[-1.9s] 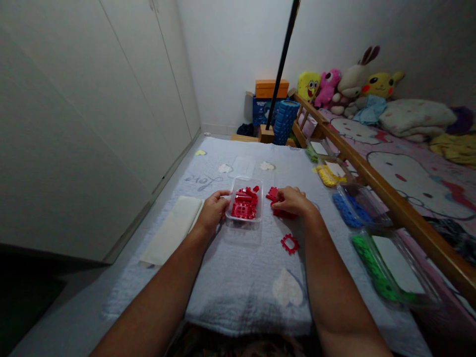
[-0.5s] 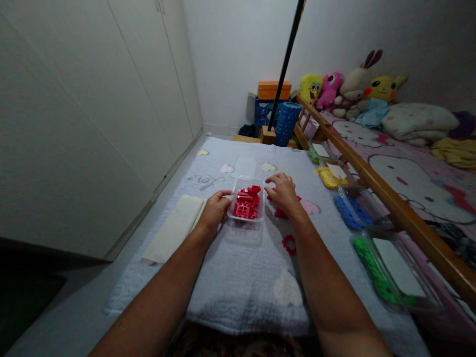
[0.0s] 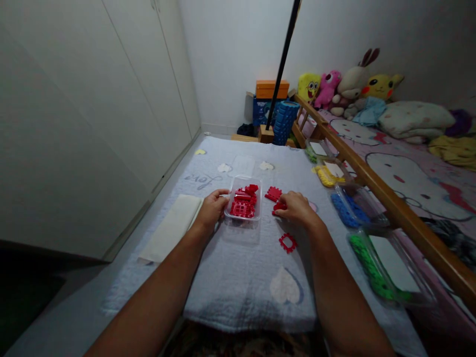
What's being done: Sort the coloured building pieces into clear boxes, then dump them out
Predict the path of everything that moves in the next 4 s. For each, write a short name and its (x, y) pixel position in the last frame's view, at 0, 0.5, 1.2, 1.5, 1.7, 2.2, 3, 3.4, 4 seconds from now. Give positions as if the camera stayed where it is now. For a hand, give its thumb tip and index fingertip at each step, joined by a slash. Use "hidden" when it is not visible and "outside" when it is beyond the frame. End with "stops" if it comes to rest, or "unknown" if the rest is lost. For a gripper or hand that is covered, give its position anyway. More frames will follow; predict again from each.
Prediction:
small red building block: (278, 206) (278, 197) (251, 188) (248, 185) (246, 185) (243, 185) (243, 185) (243, 185) hidden
small red connector piece: hidden hidden (297, 211) (297, 211) (297, 211) (294, 211) (289, 211) (288, 210) (244, 186)
right hand: (276, 212)/(279, 207) (277, 200)/(274, 197) (255, 190)/(252, 189) (251, 187)/(248, 184) (249, 186)/(247, 184) (276, 185)/(273, 183) (291, 211)/(287, 212) (290, 215)/(285, 215) (250, 187)/(243, 188)

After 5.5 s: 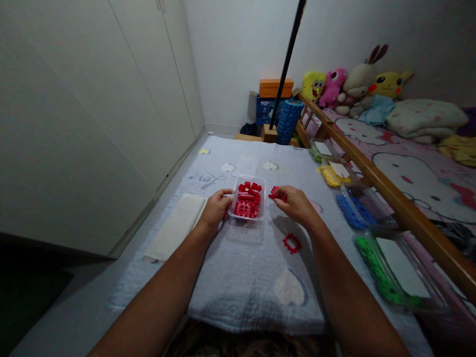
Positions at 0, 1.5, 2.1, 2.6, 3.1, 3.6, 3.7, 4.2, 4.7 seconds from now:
red building stick: (276, 196) (249, 196) hidden hidden hidden hidden hidden hidden hidden
small red building block: hidden (300, 210) (271, 195) (249, 188) hidden hidden hidden hidden hidden
small red building block: (299, 198) (299, 198) (299, 198) (299, 198) (299, 198) (298, 198) (299, 197) (262, 189) (258, 188)
right hand: (277, 200)/(273, 201) (305, 214)/(299, 212) (273, 197)/(268, 193) (251, 190)/(248, 189) (269, 186)/(265, 183) (300, 201)/(294, 199) (300, 200)/(295, 200) (262, 192)/(259, 188) (263, 192)/(258, 183)

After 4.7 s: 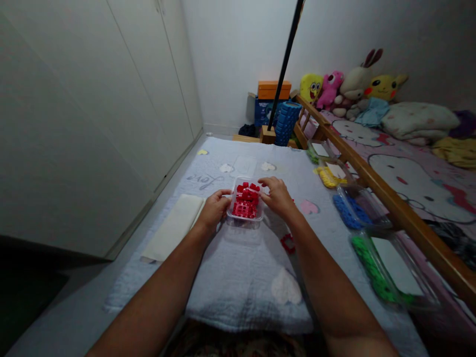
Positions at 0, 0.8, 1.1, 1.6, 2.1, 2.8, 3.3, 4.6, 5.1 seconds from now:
red toothed open square frame: (289, 243) (287, 238) (279, 227) (282, 231) (256, 188) (253, 189) hidden hidden hidden
red toothed square frame: (288, 204) (288, 204) (288, 204) (288, 204) (288, 204) (288, 204) (286, 203) (247, 199) (244, 205)
right hand: (261, 192)/(256, 184) (291, 233)/(290, 232) (283, 221)/(283, 223) (283, 227)/(285, 227) (265, 189)/(263, 190) (288, 193)/(285, 192) (291, 202)/(292, 205) (249, 194)/(248, 194) (281, 194)/(278, 194)

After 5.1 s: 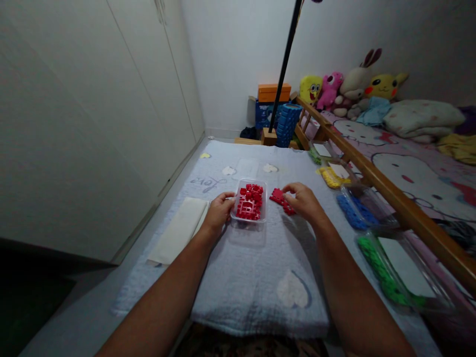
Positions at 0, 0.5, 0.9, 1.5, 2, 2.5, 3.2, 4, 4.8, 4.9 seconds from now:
red square grid piece: (289, 207) (290, 207) (291, 207) (264, 204) (259, 209) (259, 209) (259, 209) (259, 209) hidden hidden
red toothed square plate: (278, 195) (278, 195) (278, 195) (278, 195) (278, 195) (276, 196) (280, 194) (257, 193) stops
right hand: (283, 195)/(280, 195) (288, 213)/(288, 200) (288, 214)/(290, 202) (266, 212)/(259, 203) (272, 203)/(266, 197) (277, 203)/(274, 197) (282, 201)/(281, 202) (264, 191)/(263, 192) (267, 202)/(266, 198) (278, 193)/(277, 192)

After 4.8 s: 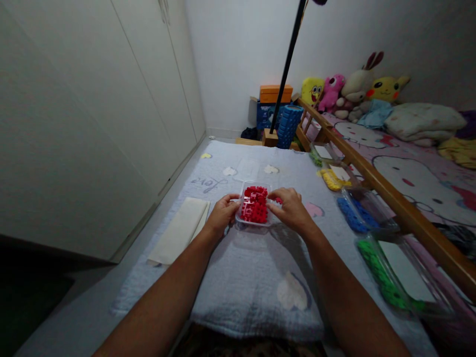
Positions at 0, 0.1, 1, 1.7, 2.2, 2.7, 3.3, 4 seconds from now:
clear plastic box: (254, 205) (255, 204) (256, 206) (255, 205) (246, 202) (238, 199) (238, 198) (251, 201)
clear plastic lid: (248, 169) (248, 169) (248, 169) (248, 169) (248, 169) (248, 169) (261, 173) (263, 190)
red toothed square plate: (279, 199) (279, 197) (265, 199) (262, 204) (245, 195) (245, 195) (245, 195) hidden
left hand: (244, 202)/(241, 199) (244, 202)/(241, 198) (244, 202)/(241, 198) (244, 202)/(241, 199) (235, 202)/(232, 196) (226, 199)/(224, 193) (226, 199)/(224, 193) (239, 201)/(236, 195)
right hand: (268, 203)/(267, 200) (279, 195)/(278, 194) (267, 204)/(267, 197) (264, 208)/(263, 201) (273, 195)/(271, 195) (254, 184)/(252, 182) (269, 177)/(268, 176) (279, 201)/(282, 202)

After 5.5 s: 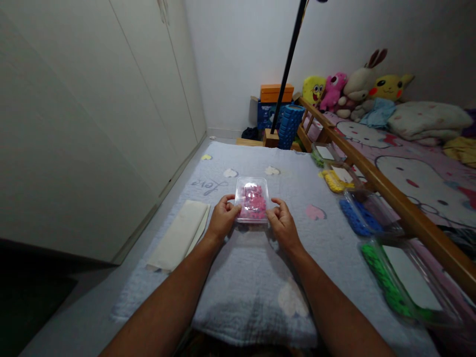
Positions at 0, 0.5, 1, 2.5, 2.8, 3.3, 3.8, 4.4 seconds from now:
clear plastic box: (251, 203) (252, 203) (258, 201) (257, 201) (258, 201) (258, 200) (284, 189) (300, 182)
clear plastic lid: (251, 199) (252, 199) (258, 197) (257, 197) (258, 197) (258, 196) (285, 184) (302, 177)
left hand: (242, 206)/(237, 199) (244, 206)/(238, 198) (248, 202)/(244, 197) (248, 210)/(241, 191) (247, 210)/(242, 192) (248, 204)/(243, 195) (249, 208)/(244, 196) (250, 218)/(251, 210)
right hand: (268, 211)/(269, 200) (265, 210)/(267, 202) (272, 208)/(274, 200) (272, 208)/(274, 195) (272, 208)/(273, 196) (273, 209)/(275, 201) (300, 197)/(302, 193) (304, 197)/(308, 187)

